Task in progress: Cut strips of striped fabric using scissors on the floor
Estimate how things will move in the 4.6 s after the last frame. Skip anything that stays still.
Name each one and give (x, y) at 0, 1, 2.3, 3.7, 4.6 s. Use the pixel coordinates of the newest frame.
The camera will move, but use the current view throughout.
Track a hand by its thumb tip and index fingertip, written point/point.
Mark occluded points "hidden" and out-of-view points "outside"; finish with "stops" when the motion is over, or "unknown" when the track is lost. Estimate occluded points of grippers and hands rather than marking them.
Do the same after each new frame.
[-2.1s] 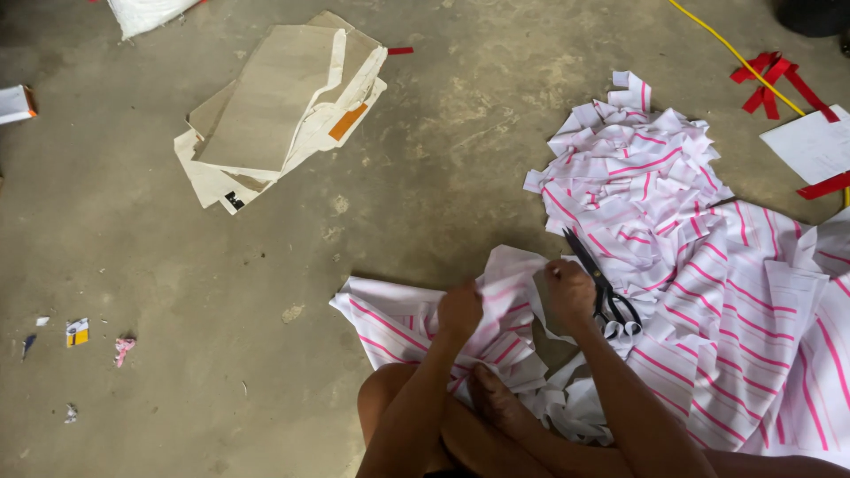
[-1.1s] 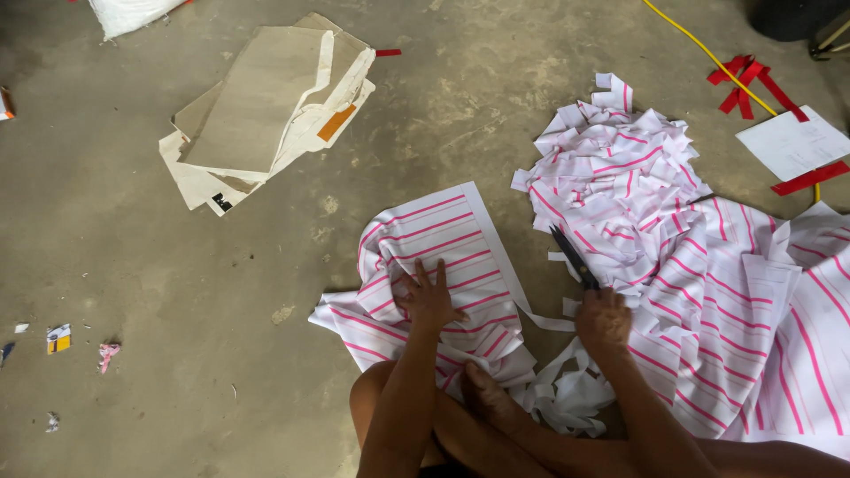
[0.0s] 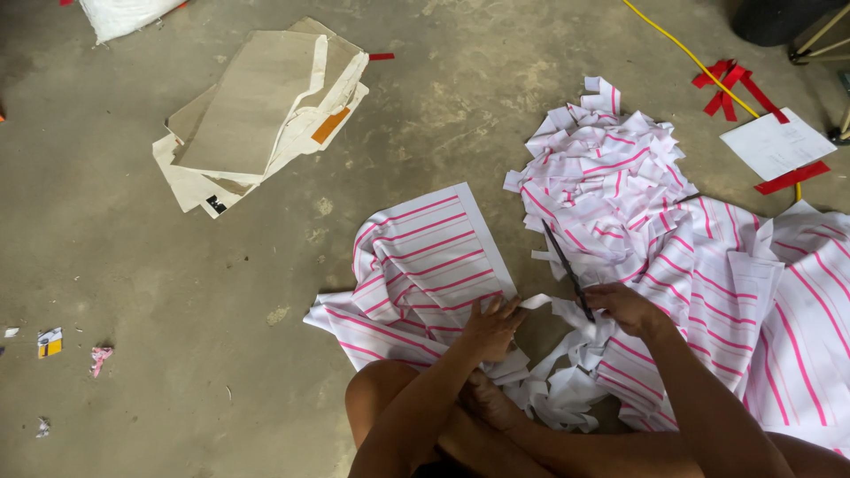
black scissors: (575, 283) (550, 374) (517, 320) (497, 276) (486, 252)
long white fabric strip: (542, 301) (521, 286) stops
left hand: (510, 343)/(525, 311) (484, 342)/(455, 272) stops
right hand: (579, 299)/(579, 293) (537, 390)/(553, 413) (518, 330)/(520, 351) (486, 292)/(498, 306) (474, 266)/(488, 278)

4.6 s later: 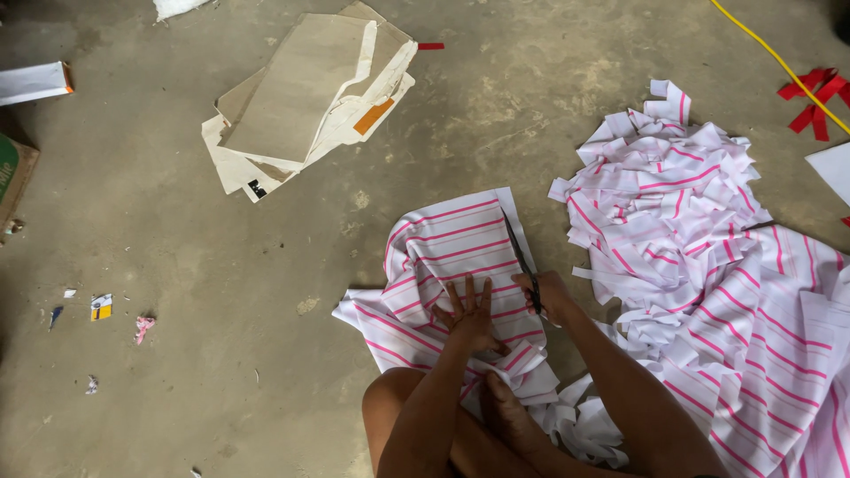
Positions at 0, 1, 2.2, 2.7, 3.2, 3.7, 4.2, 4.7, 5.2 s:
black scissors: (525, 266) (528, 231) (555, 241) (607, 273) (602, 295) (601, 317) (598, 315) (589, 290) (595, 340)
pink-striped white fabric piece: (454, 285) (454, 285) (459, 293) (459, 301) stops
right hand: (509, 276)/(523, 290) (505, 253)/(518, 267) (537, 266)/(547, 278) (566, 269)/(572, 288) (565, 279)/(574, 298) (561, 306)/(573, 328) (558, 302)/(573, 323) (552, 282)/(565, 300) (575, 337)/(583, 351)

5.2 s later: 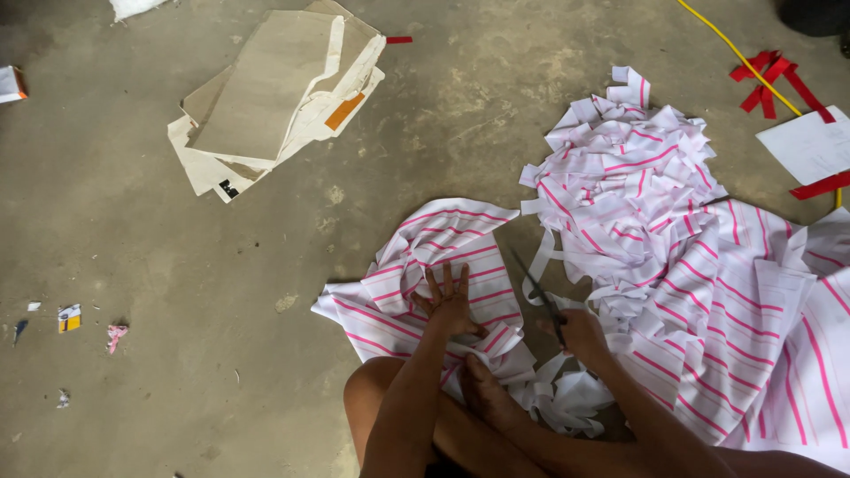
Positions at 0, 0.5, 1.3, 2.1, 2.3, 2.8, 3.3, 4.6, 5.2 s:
black scissors: (543, 297) (522, 321) (558, 325) stops
pink-striped white fabric piece: (434, 288) (432, 290) (429, 284) (430, 282) (431, 282) (431, 284) (443, 288) (461, 308) (480, 281)
long white fabric strip: (537, 270) (537, 270) (537, 270) (575, 282) (614, 249) (650, 242) hidden hidden hidden
left hand: (484, 336)/(464, 266) (482, 337)/(461, 266) (477, 334)/(459, 264) (479, 335)/(459, 263) (483, 334)/(460, 262) (476, 333)/(462, 264) (497, 329)/(503, 323) (439, 317)/(436, 279) (372, 289)/(372, 246)
right hand: (547, 315)/(555, 329) (542, 337)/(547, 342) (567, 306)/(571, 306) (575, 260)/(577, 265) (674, 207)/(664, 212) (501, 324)/(514, 324) (517, 322)/(517, 325) (561, 270)/(563, 271) (576, 289)/(601, 225)

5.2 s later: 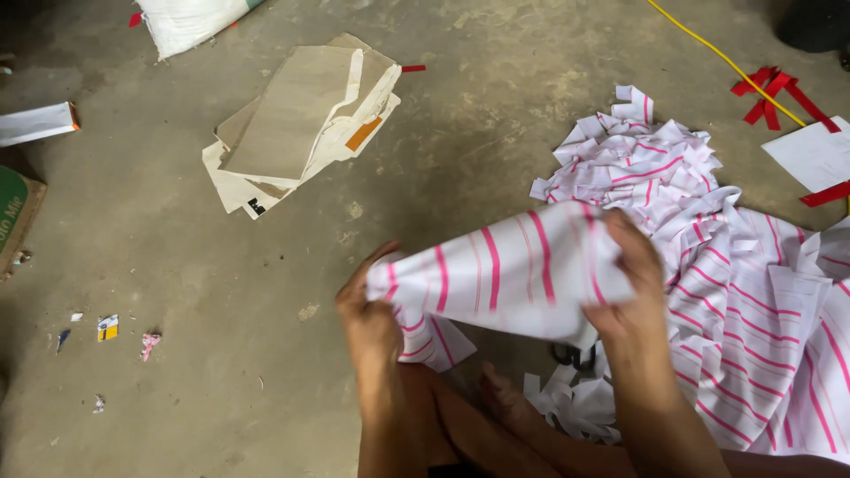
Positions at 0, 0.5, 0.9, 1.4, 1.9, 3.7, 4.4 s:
pink-striped white fabric piece: (494, 272) (457, 193) (424, 250) (431, 251) (431, 252) (504, 374) (447, 178)
left hand: (395, 282)/(394, 241) (400, 265)/(398, 229) (414, 320)/(413, 317) (477, 322)/(473, 322) (501, 311)/(500, 312) (550, 477)/outside (505, 293)/(515, 290)
right hand: (584, 277)/(605, 220) (547, 192)/(549, 199) (520, 287)/(522, 277) (570, 315)/(577, 321) (567, 340)/(582, 350) (490, 334)/(483, 332) (532, 222)/(530, 253)

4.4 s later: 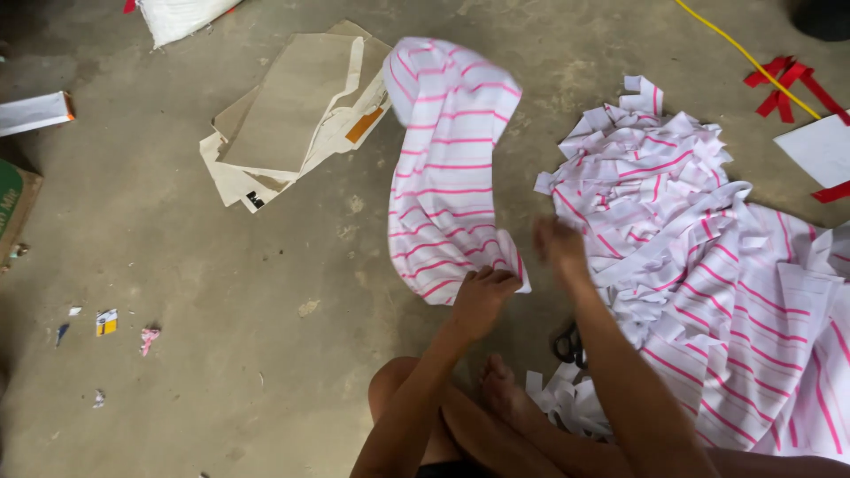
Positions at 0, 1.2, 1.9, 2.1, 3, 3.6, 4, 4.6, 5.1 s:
black scissors: (570, 343) (570, 343) (570, 343) (570, 343) (570, 343) (598, 302) (610, 306) (628, 344) (594, 326)
pink-striped white fabric piece: (449, 173) (470, 198) (432, 239) stops
left hand: (507, 291)/(518, 289) (420, 263)/(390, 260) (420, 257)/(418, 253) (422, 246)/(419, 244) (467, 315)/(459, 309) (516, 321)/(488, 264) stops
right hand: (536, 218)/(533, 250) (584, 284)/(597, 273) (561, 304)/(554, 286) (562, 308)/(558, 285) (544, 294)/(544, 281) (568, 335)/(586, 339) (576, 343)/(590, 342) (585, 381)/(601, 394) (564, 364)/(587, 378)

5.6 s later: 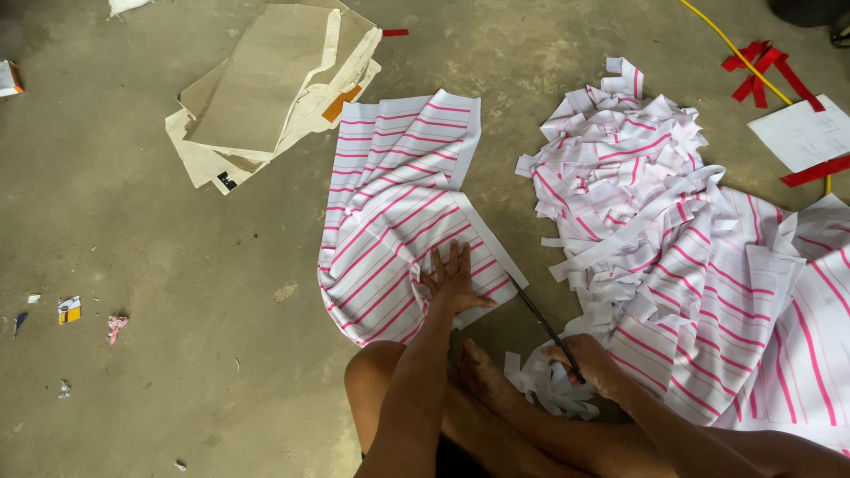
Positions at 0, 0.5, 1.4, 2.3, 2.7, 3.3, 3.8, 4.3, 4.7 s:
black scissors: (549, 329) (533, 311) (505, 275) (525, 287) (554, 254) (552, 262) stops
left hand: (496, 306)/(465, 245) (495, 301)/(463, 245) (491, 307)/(461, 245) (480, 299)/(464, 249) (435, 263)/(433, 259) (426, 265)/(426, 259) (428, 278)/(431, 272) (458, 309)/(459, 301) (474, 310)/(471, 312)
right hand: (543, 350)/(565, 363) (534, 337)/(551, 345) (503, 296)/(520, 308) (519, 306)/(535, 315) (570, 290)/(577, 285) (567, 301)/(575, 295) (513, 271)/(520, 278) (519, 278)/(531, 267) (564, 296)/(574, 302)

